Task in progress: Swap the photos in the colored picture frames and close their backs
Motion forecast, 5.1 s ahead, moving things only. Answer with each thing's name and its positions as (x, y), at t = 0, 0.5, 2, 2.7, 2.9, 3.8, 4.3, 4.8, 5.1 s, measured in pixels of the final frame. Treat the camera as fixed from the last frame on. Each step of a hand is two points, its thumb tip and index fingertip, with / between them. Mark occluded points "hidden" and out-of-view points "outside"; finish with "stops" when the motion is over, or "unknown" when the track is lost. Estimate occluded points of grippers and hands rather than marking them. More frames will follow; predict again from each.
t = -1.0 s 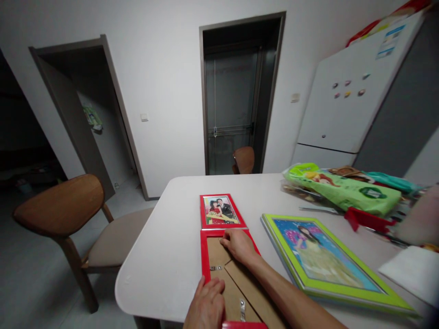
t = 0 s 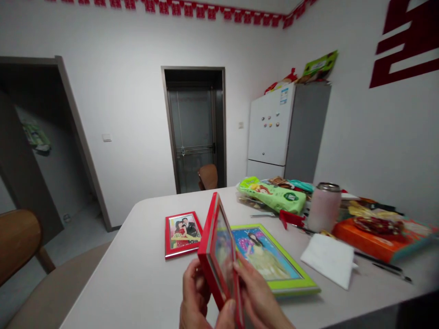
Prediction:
red frame with purple wedding photo: (221, 256) (265, 256) (257, 258) stops
red picture frame: (184, 233) (184, 233) (174, 285) (180, 294) (179, 292) (182, 293) (182, 292) (177, 293) outside
brown frame backing board: hidden hidden (160, 286) (166, 288) (168, 283) (176, 280) (170, 294) (167, 290) (165, 285)
left hand: (225, 294)/(201, 260) (255, 287)/(239, 258) (142, 326)/(142, 298) outside/(162, 317) outside/(163, 326) outside outside outside (163, 317)/(157, 288)
right hand: (232, 259)/(227, 245) (275, 238)/(269, 231) (185, 313)/(181, 294) (182, 324)/(172, 324) (173, 317)/(168, 320) (162, 285)/(163, 292) (177, 262)/(175, 259) (186, 303)/(184, 285) (184, 288)/(180, 276)

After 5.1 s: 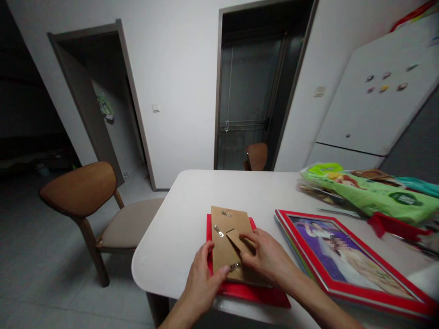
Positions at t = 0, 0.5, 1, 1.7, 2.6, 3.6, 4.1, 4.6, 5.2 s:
red picture frame: (247, 291) (239, 256) (238, 254) (238, 253) (244, 255) stops
brown frame backing board: (235, 245) (184, 252) (183, 250) (179, 251) stops
photo of couple in red dress and dark suit: hidden (238, 253) (238, 253) (237, 251) (206, 246) (219, 224) (250, 251) (245, 246) (241, 249)
left hand: (224, 268)/(216, 243) (171, 248)/(170, 238) (204, 254)/(202, 236) (237, 281)/(230, 253) (179, 259)/(179, 241) (215, 236)/(216, 225) (229, 270)/(226, 246) (229, 280)/(231, 254) (228, 282)/(233, 266)
right hand: (242, 252)/(236, 241) (259, 251)/(258, 239) (260, 248)/(265, 230) (259, 250)/(260, 249) (266, 250)/(265, 238) (231, 231)/(226, 227) (261, 239)/(252, 230) (257, 233)/(249, 225) (253, 237)/(255, 239)

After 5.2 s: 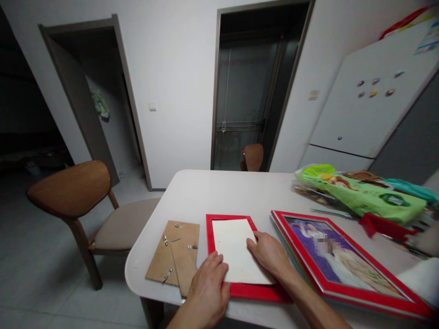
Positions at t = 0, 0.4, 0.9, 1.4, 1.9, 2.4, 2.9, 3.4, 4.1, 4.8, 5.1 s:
brown frame backing board: (176, 254) (176, 254) (174, 252) (221, 248) (233, 247) (233, 250) (234, 251) (231, 247) (230, 251) (229, 256) (233, 257)
left hand: (225, 284)/(230, 267) (213, 289)/(220, 264) (159, 281)/(159, 259) (208, 277)/(209, 245) (230, 276)/(230, 261) (236, 300)/(232, 275) (233, 301)/(229, 276) (229, 302)/(229, 280) (229, 304)/(227, 280) (225, 307)/(227, 278) (221, 306)/(224, 272)
right hand: (250, 238)/(252, 239) (240, 242)/(238, 235) (182, 280)/(177, 252) (248, 270)/(234, 245) (258, 272)/(246, 257) (253, 245)/(245, 241) (252, 243)/(246, 243) (240, 277)/(230, 274) (216, 242)/(213, 246) (221, 223)/(222, 225) (224, 221)/(228, 220)

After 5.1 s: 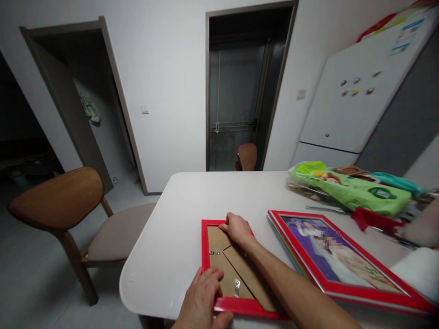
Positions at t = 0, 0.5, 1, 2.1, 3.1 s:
red frame with purple wedding photo: (328, 251) (328, 251) (328, 251) (257, 247) hidden
red picture frame: (235, 266) (245, 270) (329, 216) (264, 216) (237, 203)
brown frame backing board: (232, 264) (240, 269) hidden hidden hidden
photo of couple in red dress and dark suit: hidden hidden (320, 211) (264, 214) (238, 196)
left hand: (222, 318)/(223, 281) (239, 320)/(235, 302) (327, 254)/(290, 231) unknown
right hand: (221, 225)/(225, 224) (280, 257)/(269, 248) (374, 242)/(353, 218) (287, 225)/(274, 219) (252, 206)/(255, 176)

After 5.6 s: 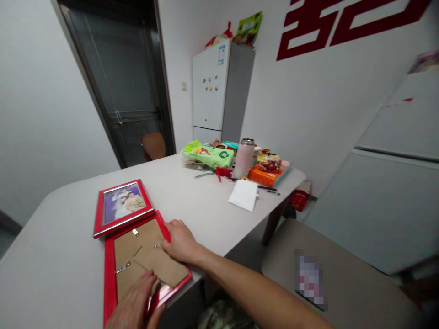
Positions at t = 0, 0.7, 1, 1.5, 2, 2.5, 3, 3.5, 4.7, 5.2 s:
red picture frame: (143, 267) (144, 272) (141, 277) (136, 281) (136, 280) (136, 280) (145, 323) (151, 272) (158, 278) (142, 287)
brown frame backing board: (143, 265) (118, 281) (109, 292) (107, 298) (109, 297) (111, 285) (86, 303) outside hidden hidden
photo of couple in red dress and dark suit: (65, 218) (65, 218) (65, 218) (65, 218) (65, 218) (65, 218) (65, 218) (65, 218) (86, 328) (87, 326)
right hand: (167, 243)/(165, 233) (162, 243)/(156, 243) (150, 251)/(146, 246) (120, 263)/(122, 263) (133, 252)/(127, 247) (141, 301)/(135, 294) (133, 281)/(124, 267) (166, 246)/(166, 233) (172, 242)/(171, 232) (131, 274)/(137, 252)

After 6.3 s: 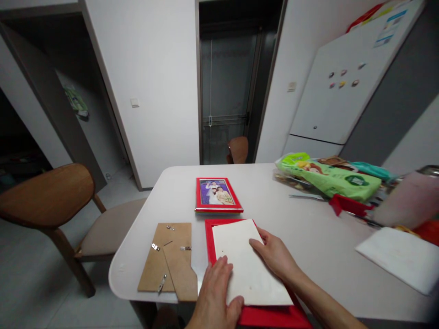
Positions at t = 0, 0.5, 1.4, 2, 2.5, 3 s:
red picture frame: (244, 271) (244, 271) (244, 271) (244, 271) (242, 248) (238, 252)
brown frame backing board: (169, 258) (169, 258) (207, 251) (260, 251) (255, 242) (238, 246)
photo of couple in red dress and dark suit: (246, 261) (240, 262) (246, 244) hidden hidden hidden
left hand: (234, 301)/(232, 267) (234, 301)/(235, 270) (199, 291)/(196, 257) (237, 291)/(234, 267) (239, 301)/(235, 288) (243, 312)/(235, 288)
right hand: (252, 239)/(245, 227) (247, 243)/(247, 230) (227, 282)/(211, 248) (265, 285)/(253, 262) (265, 251)/(253, 243) (253, 242)/(247, 244)

